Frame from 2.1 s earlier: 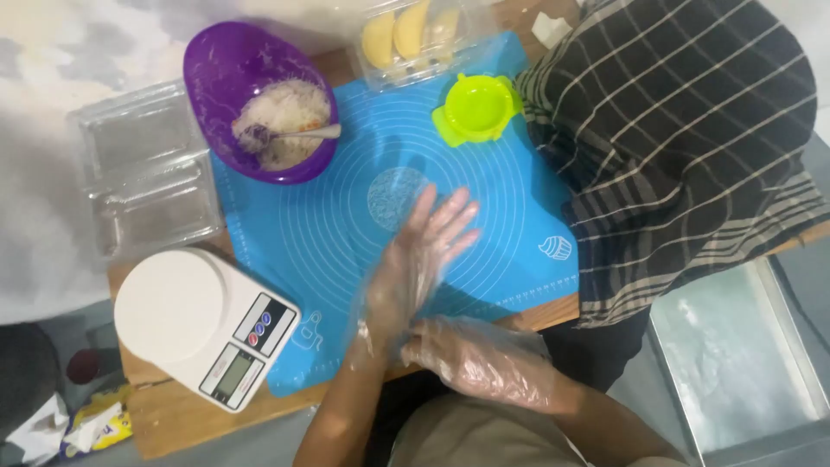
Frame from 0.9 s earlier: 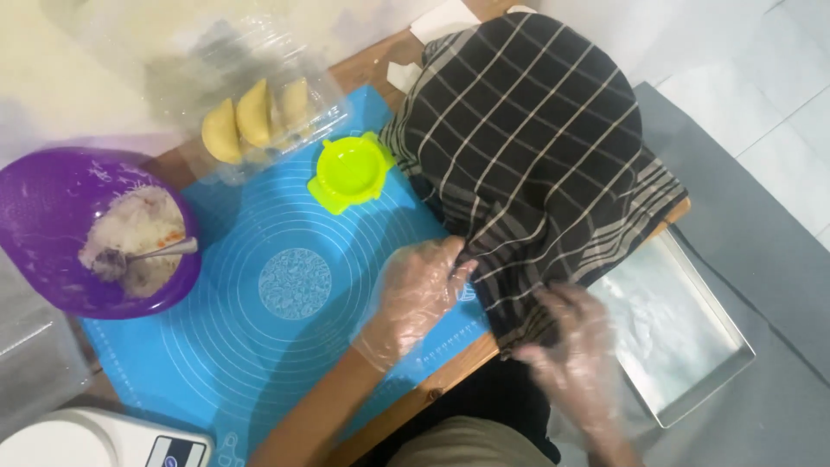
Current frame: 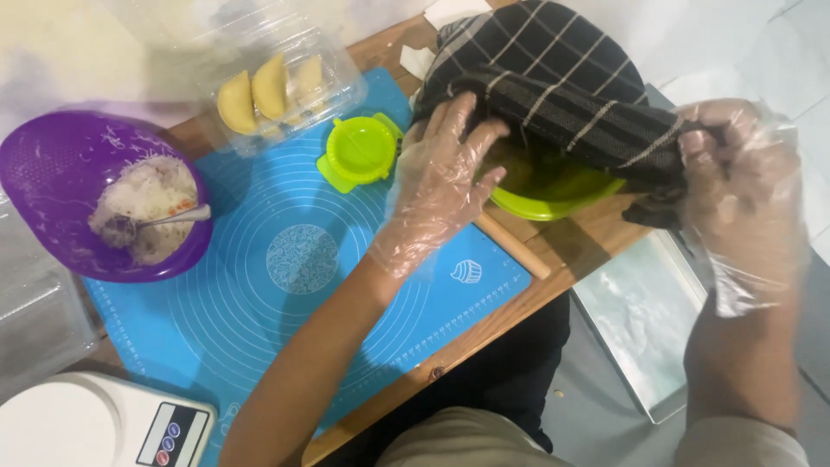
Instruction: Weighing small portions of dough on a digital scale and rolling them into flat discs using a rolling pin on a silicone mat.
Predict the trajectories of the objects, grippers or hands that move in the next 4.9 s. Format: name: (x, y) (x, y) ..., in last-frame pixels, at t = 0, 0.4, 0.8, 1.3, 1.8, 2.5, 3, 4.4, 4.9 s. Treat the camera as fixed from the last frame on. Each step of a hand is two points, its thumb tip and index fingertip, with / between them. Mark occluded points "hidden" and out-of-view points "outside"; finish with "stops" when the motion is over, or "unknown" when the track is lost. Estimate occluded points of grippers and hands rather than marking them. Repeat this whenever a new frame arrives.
black checked cloth: (551, 97) (609, 83) (571, 100) (571, 122) stops
wooden rolling pin: (503, 239) (503, 239) (503, 239) (465, 207) (482, 201) (497, 205) (494, 206) (483, 202) (477, 205)
left hand: (502, 165)/(496, 125) (399, 63)/(476, 14) (427, 53)/(474, 19) (413, 259)/(402, 220) (503, 286)/(481, 235) (566, 387)/(577, 327) (415, 347)/(393, 277) (440, 415)/(457, 392) (426, 396)/(418, 322)
right hand: (690, 126)/(676, 131) (769, 80)/(762, 69) (683, 66)/(699, 52) (528, 264)/(534, 234) (557, 238)/(552, 220) (572, 227)/(563, 219) (573, 232)/(574, 231) (564, 237)/(561, 240) (547, 234)/(546, 219)

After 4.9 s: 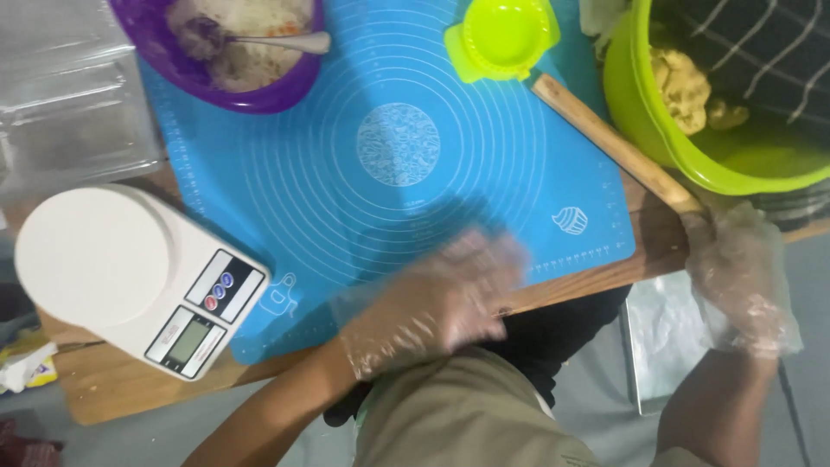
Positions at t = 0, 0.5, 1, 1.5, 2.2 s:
wooden rolling pin: (622, 150) (623, 158) (627, 158) (649, 161) (649, 161)
left hand: (501, 336)/(532, 261) (443, 262)/(440, 189) (516, 264)/(529, 186) (572, 275)/(585, 189) (688, 158)/(759, 91)
right hand: (693, 210)/(693, 193) (681, 218)/(686, 187) (694, 233)/(732, 238) (821, 208)/(829, 173) (686, 119)/(705, 117)

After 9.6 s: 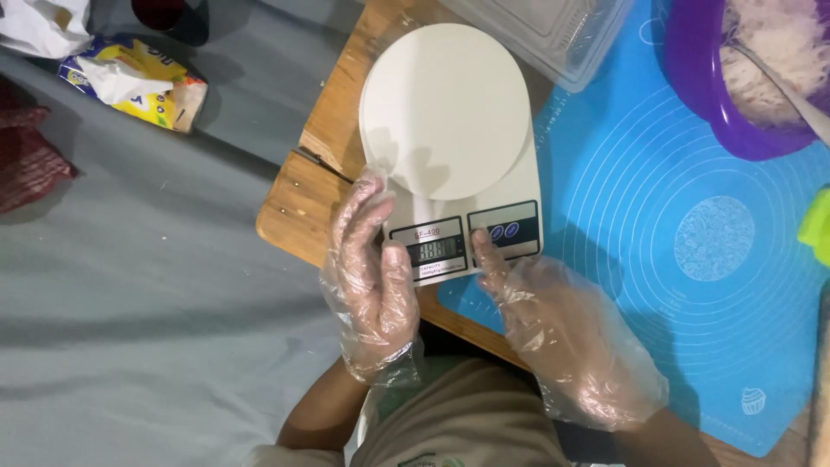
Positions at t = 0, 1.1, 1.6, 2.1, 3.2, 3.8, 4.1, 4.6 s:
left hand: (389, 247)/(389, 198) (395, 251)/(394, 199) (400, 291)/(390, 238) (686, 440)/(709, 419) outside outside outside (821, 440)/outside
right hand: (514, 299)/(478, 227) (537, 297)/(483, 251) (566, 351)/(521, 290) outside outside outside outside outside

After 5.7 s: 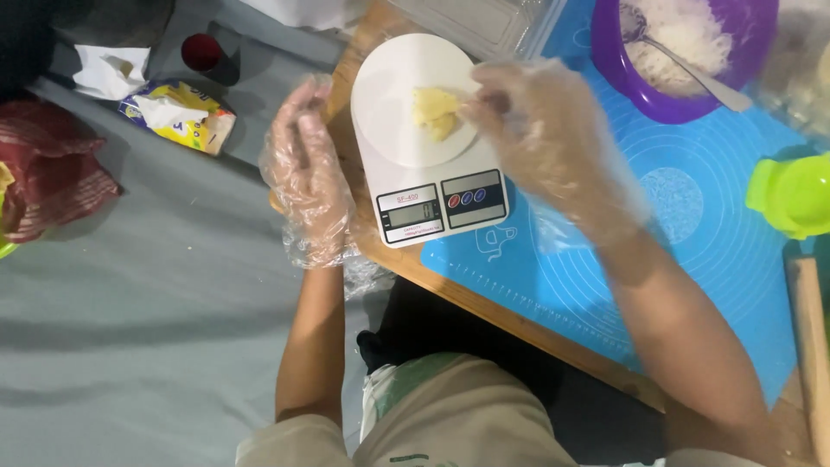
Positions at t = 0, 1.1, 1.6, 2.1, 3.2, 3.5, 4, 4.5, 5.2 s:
small piece of yellow dough: (437, 112) (437, 112) (437, 112) (437, 112) (437, 112) (437, 112) (437, 112) (566, 154) (731, 207)
left hand: (301, 119)/(309, 85) (291, 148)/(317, 97) (287, 148)/(317, 99) (285, 149)/(320, 98) (283, 152)/(313, 105) (280, 150)/(314, 104) (411, 134)/(419, 99) (513, 112)/(502, 100) (732, 211)/(787, 179)
right hand: (460, 102)/(468, 105) (585, 136)/(588, 120) (586, 154)/(592, 132) (596, 158)/(604, 131) (484, 232)/(464, 191) (471, 227)/(461, 191) (513, 244)/(489, 202) (618, 251)/(595, 213) (735, 207)/(749, 185)

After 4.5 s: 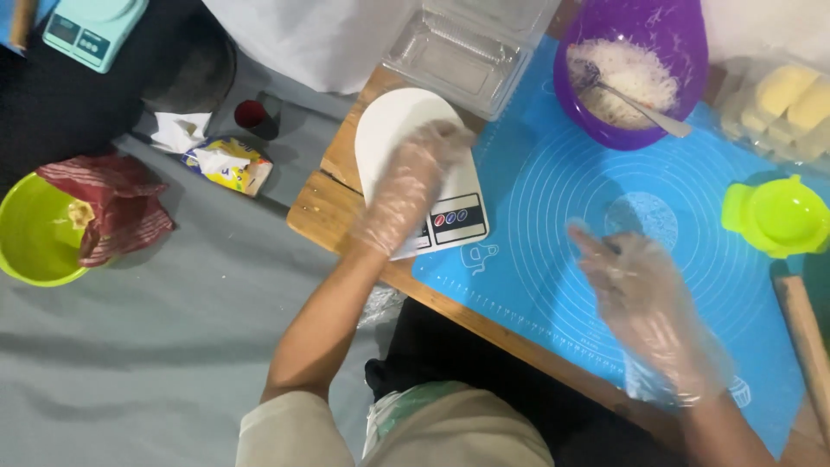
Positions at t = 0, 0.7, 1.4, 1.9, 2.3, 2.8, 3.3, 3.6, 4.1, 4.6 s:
small piece of yellow dough: (529, 173) (690, 218) (681, 251) (674, 234) (679, 237) (663, 241) (682, 228) (678, 234) (668, 241) (686, 231)
left hand: (472, 140)/(468, 133) (681, 219)/(725, 189) (658, 247)/(729, 214) (670, 242)/(709, 196) (656, 238)/(715, 203) (626, 236)/(669, 219) (663, 244)/(693, 210) (665, 236)/(696, 213) (642, 244)/(663, 239) (668, 235)/(693, 210)
right hand: (577, 256)/(559, 225) (692, 218)/(704, 199) (672, 249)/(682, 236) (677, 245)/(687, 234) (681, 248)/(692, 235) (685, 233)/(690, 233) (681, 236)/(699, 218) (682, 242)/(697, 225) (693, 243)/(697, 234) (686, 239)/(702, 216)

